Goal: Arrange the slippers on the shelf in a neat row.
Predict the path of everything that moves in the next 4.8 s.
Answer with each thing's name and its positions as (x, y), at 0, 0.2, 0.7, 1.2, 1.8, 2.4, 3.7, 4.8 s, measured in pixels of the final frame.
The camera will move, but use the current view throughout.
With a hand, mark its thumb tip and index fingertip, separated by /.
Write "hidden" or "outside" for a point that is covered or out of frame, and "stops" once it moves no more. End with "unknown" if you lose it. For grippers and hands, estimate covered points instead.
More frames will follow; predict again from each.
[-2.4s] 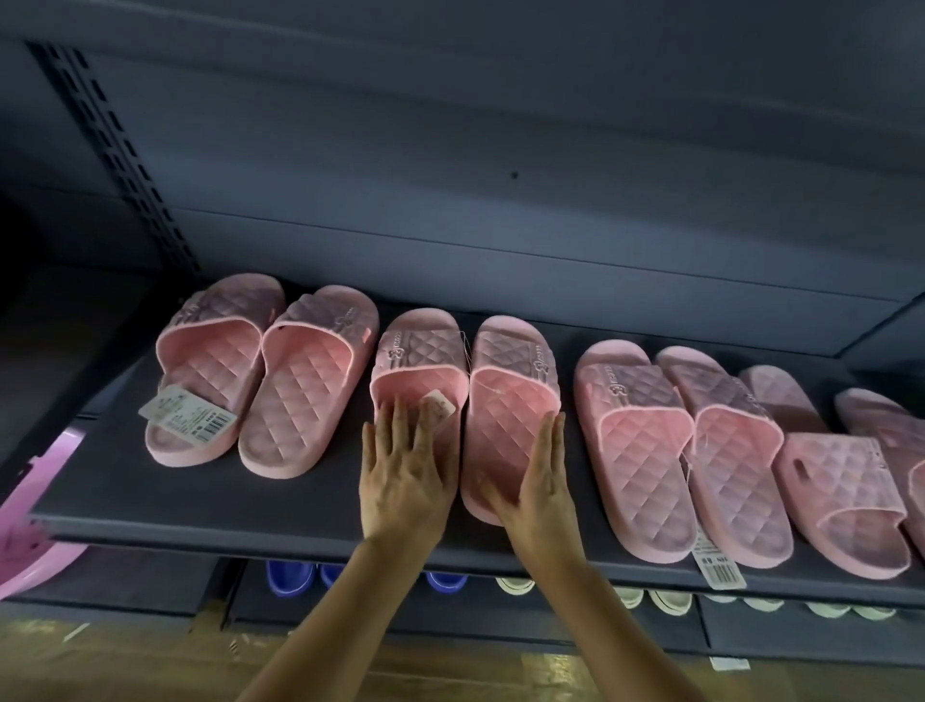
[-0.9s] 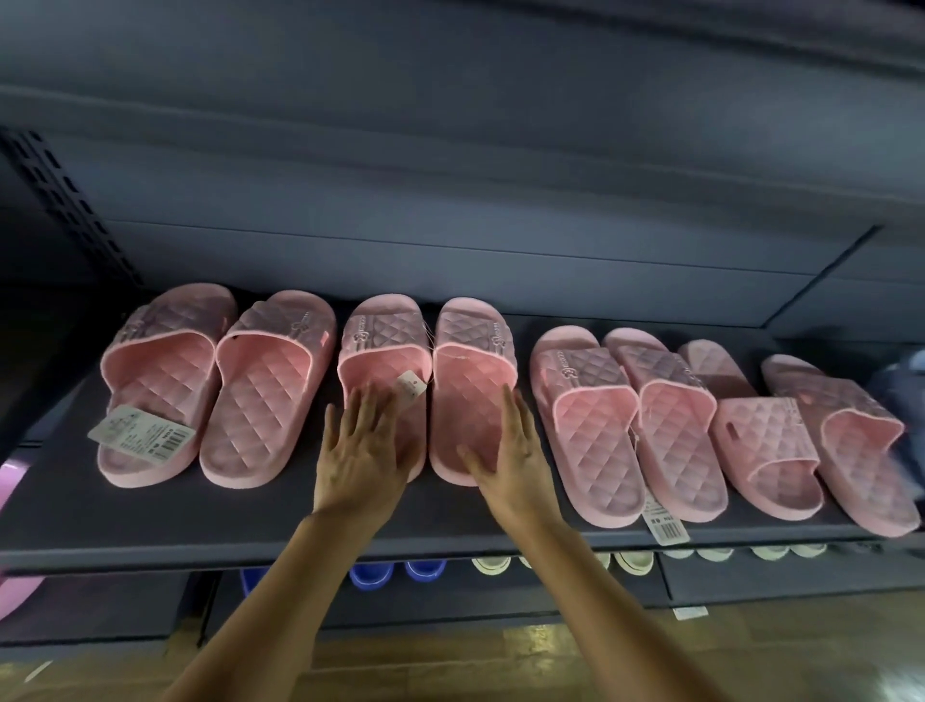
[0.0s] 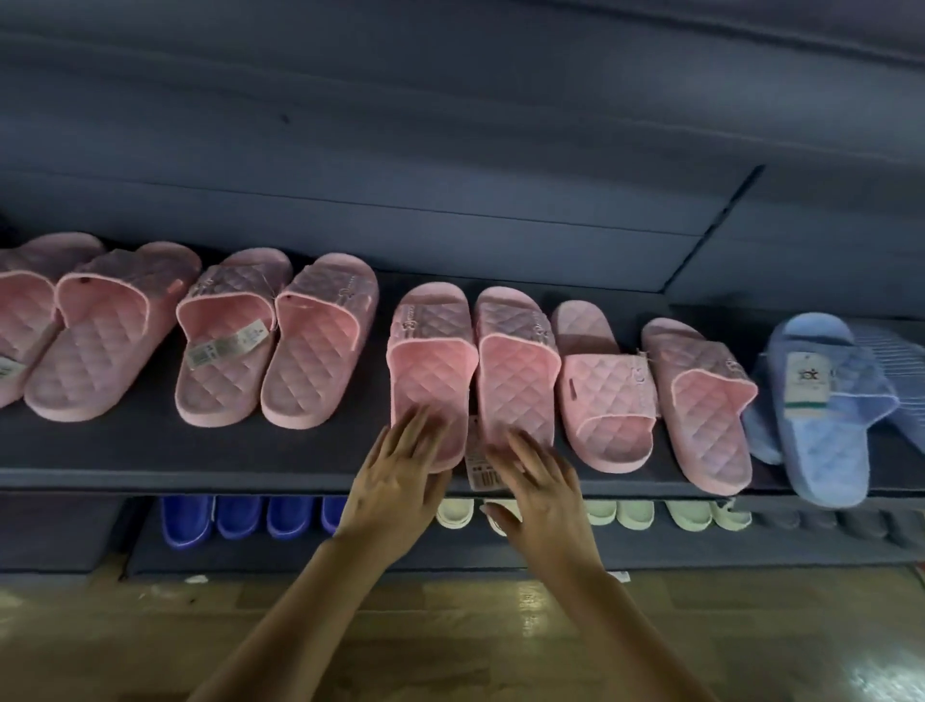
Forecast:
pink quilted slipper: (431, 372) (431, 372) (432, 374) (432, 372) (432, 371) (424, 343) stops
pink quilted slipper: (516, 371) (516, 371) (519, 375) (517, 371) (517, 375) (500, 343) (509, 343) (509, 343)
left hand: (447, 469)/(442, 422) (443, 458)/(440, 422) (440, 456)/(442, 418) (431, 451)/(437, 422) (465, 448)/(442, 401) (454, 408)/(443, 363) (581, 419)/(566, 379) (648, 344)/(648, 347)
right hand: (482, 516)/(485, 446) (484, 506)/(478, 458) (488, 471)/(485, 474) (545, 407)/(558, 386) (495, 425)/(547, 374) (481, 393)/(508, 344) (666, 431)/(668, 402) (681, 435)/(672, 407)

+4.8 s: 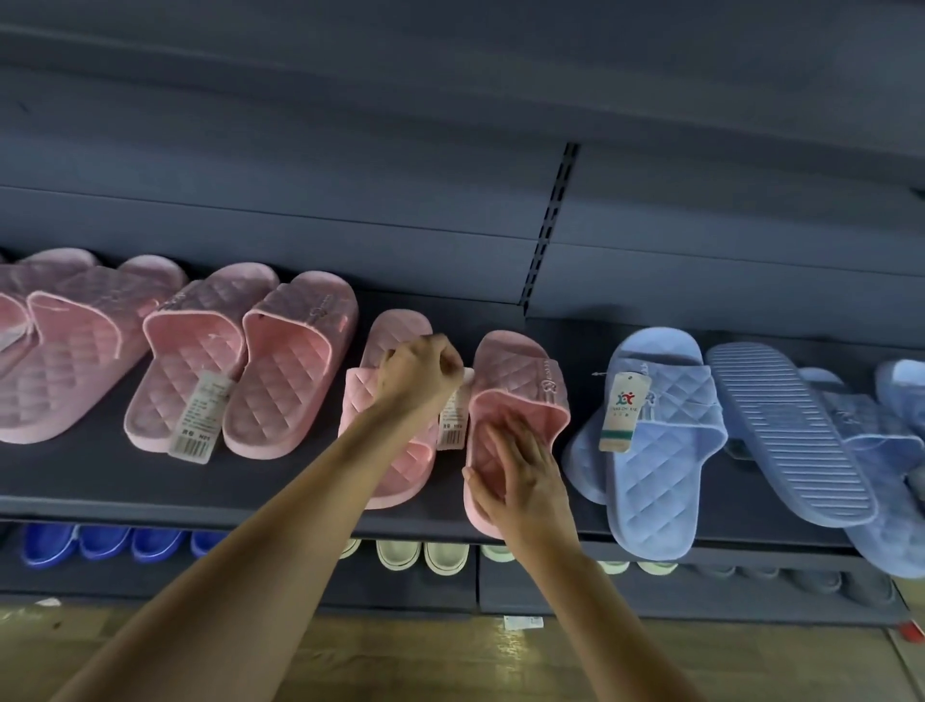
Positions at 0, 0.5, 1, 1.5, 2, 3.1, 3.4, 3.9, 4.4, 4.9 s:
pink quilted slipper: (387, 408) (387, 408) (391, 407) (397, 414) (349, 433) (315, 367) (304, 393) (363, 409) (362, 410) (407, 422)
left hand: (452, 359)/(456, 363) (453, 375)/(464, 375) (409, 439)/(347, 404) (335, 425)/(355, 378) (296, 431)/(332, 386) (251, 352)/(260, 355) (248, 307)/(258, 336) (345, 359)/(334, 321) (331, 406)/(316, 332) (375, 415)/(360, 360)
right hand: (466, 466)/(485, 433) (446, 447)/(463, 389) (506, 416)/(502, 415) (521, 409)/(518, 415) (403, 410)/(430, 367) (382, 409)/(404, 367) (394, 439)/(413, 404) (421, 455)/(415, 422) (436, 416)/(426, 413) (437, 420)/(440, 389)

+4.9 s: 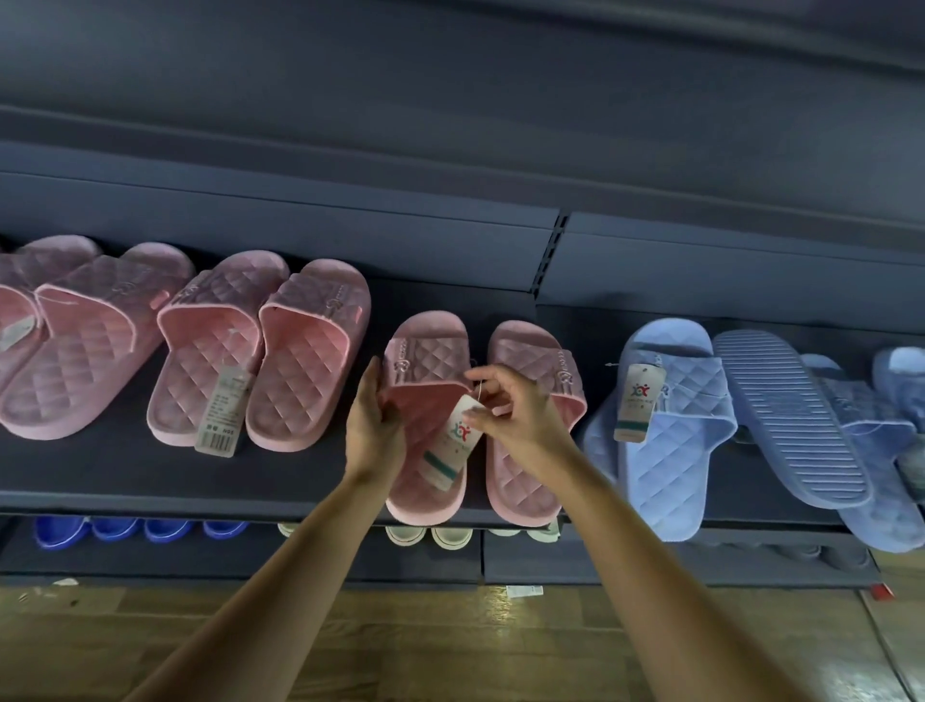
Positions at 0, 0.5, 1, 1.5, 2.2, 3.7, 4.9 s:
pink quilted slipper: (428, 414) (432, 414) (430, 392) (426, 356) (418, 355) (400, 359) (400, 359)
pink quilted slipper: (530, 417) (531, 419) (511, 386) (502, 357) (501, 362) (484, 360) (484, 360)
blue quilted slipper: (671, 427) (671, 427) (671, 427) (671, 427) (671, 427) (683, 427) (632, 454)
blue quilted slipper: (600, 441) (600, 441) (600, 441) (600, 441) (600, 441) (710, 381) (655, 438)
left hand: (395, 407)/(378, 352) (442, 426)/(401, 356) (426, 406)/(403, 335) (417, 373)/(394, 312) (420, 380)/(406, 316) (697, 397)/(653, 401) (636, 383)/(638, 382)
right hand: (459, 413)/(461, 382) (518, 456)/(532, 417) (488, 429)/(505, 395) (473, 386)/(493, 370) (497, 406)/(506, 358) (721, 427)/(712, 392) (680, 381)/(663, 381)

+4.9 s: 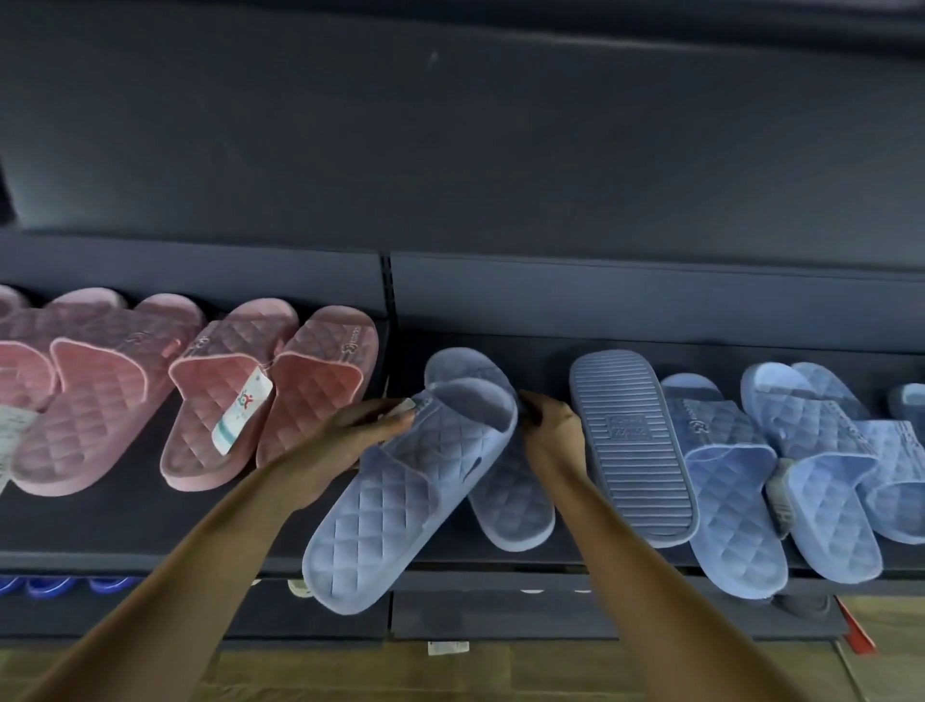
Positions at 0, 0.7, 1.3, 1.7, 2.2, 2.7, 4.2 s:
blue quilted slipper: (409, 489) (416, 460) (419, 496) (426, 500) (428, 466) (420, 499) (434, 454)
blue quilted slipper: (503, 470) (501, 431) (489, 349) (479, 363) (548, 434) (530, 496) (513, 490)
left hand: (420, 409)/(436, 409) (421, 391)/(420, 395) (432, 422)/(452, 440) (463, 430)/(459, 414) (431, 378)/(425, 387) (455, 446)/(443, 398) (480, 456)/(477, 397)
right hand: (520, 406)/(507, 407) (506, 360)/(497, 372) (530, 311)/(517, 294) (517, 284)/(507, 257) (582, 335)/(586, 318) (572, 404)/(577, 357) (490, 449)/(501, 412)

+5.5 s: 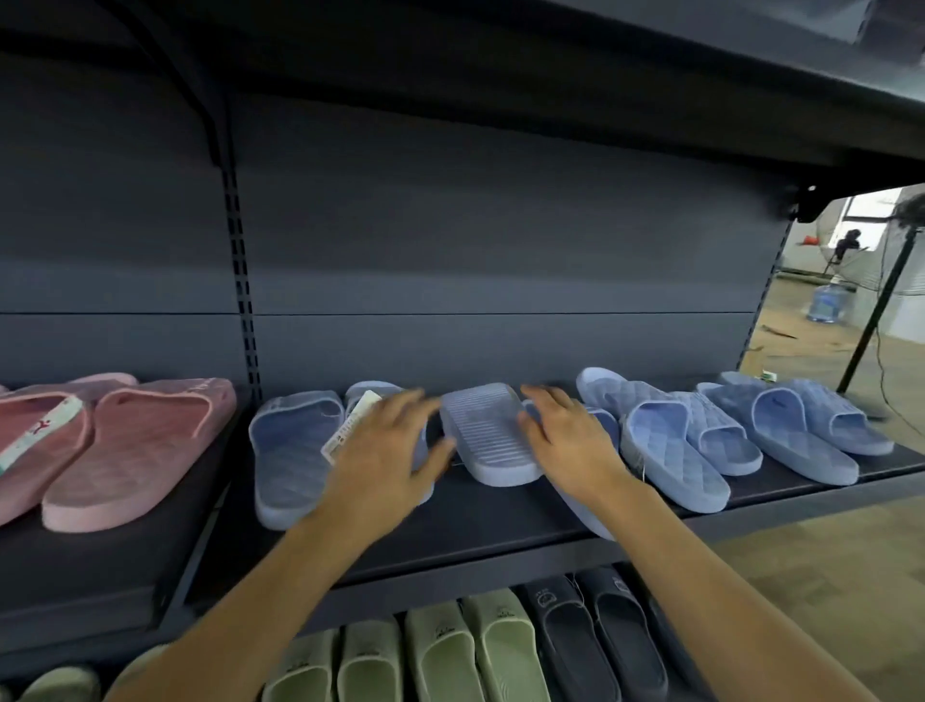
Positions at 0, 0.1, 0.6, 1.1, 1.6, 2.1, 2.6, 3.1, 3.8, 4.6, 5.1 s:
blue quilted slipper: (491, 431) (490, 432) (482, 418) (447, 417) (468, 449) (459, 373) (494, 382) (530, 425) (638, 473) (624, 424) (562, 440)
blue quilted slipper: (581, 470) (581, 470) (577, 465) (576, 464) (587, 463) (538, 469) (527, 491) (527, 491) (503, 473) (436, 425) (493, 456)
left hand: (457, 438)/(443, 399) (534, 480)/(508, 409) (535, 448)/(512, 398) (411, 394)/(431, 396) (466, 439)/(476, 429) (440, 369)/(454, 352) (469, 366)/(476, 372) (478, 429)/(491, 414) (463, 420)/(461, 410) (407, 366)/(407, 338) (441, 407)/(435, 385)
right hand: (520, 410)/(520, 382) (520, 423)/(533, 399) (527, 423)/(535, 402) (548, 423)/(552, 397) (530, 448)/(524, 427) (505, 460)/(496, 420) (537, 386)/(515, 403) (564, 423)/(553, 407) (678, 453)/(662, 445) (673, 405)/(669, 397) (596, 444)/(593, 433)

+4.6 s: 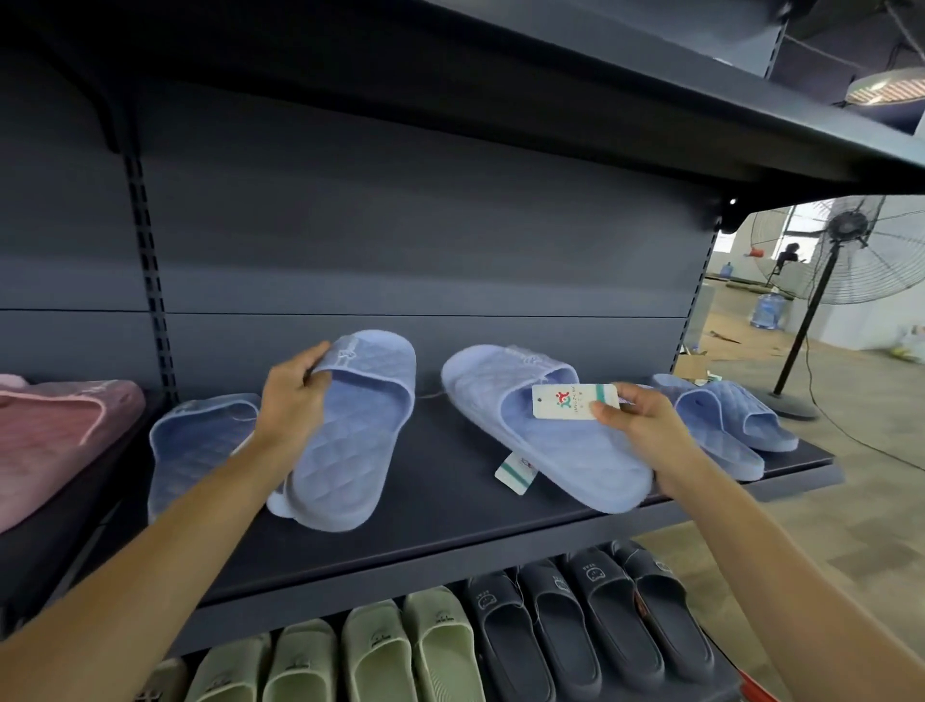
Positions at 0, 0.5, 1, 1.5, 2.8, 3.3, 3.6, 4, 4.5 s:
blue quilted slipper: (546, 424) (492, 442) (494, 447) (489, 441) (470, 425) (469, 425) (469, 423) (477, 432) (477, 432)
blue quilted slipper: (351, 427) (415, 458) (423, 473) (417, 463) (400, 435) stops
left hand: (324, 366)/(327, 338) (363, 409)/(361, 386) (442, 446)/(424, 403) (467, 551)/(461, 458) (447, 482)/(447, 435) (459, 476)/(453, 427) (456, 489)/(444, 470) (469, 468)/(450, 436) (467, 453)/(445, 435)
right hand: (588, 405)/(585, 397) (521, 445)/(520, 434) (521, 423)/(524, 431) (485, 479)/(481, 440) (469, 483)/(461, 439) (467, 460)/(466, 431) (468, 452)/(472, 430) (562, 414)/(560, 384) (587, 399)/(562, 389)

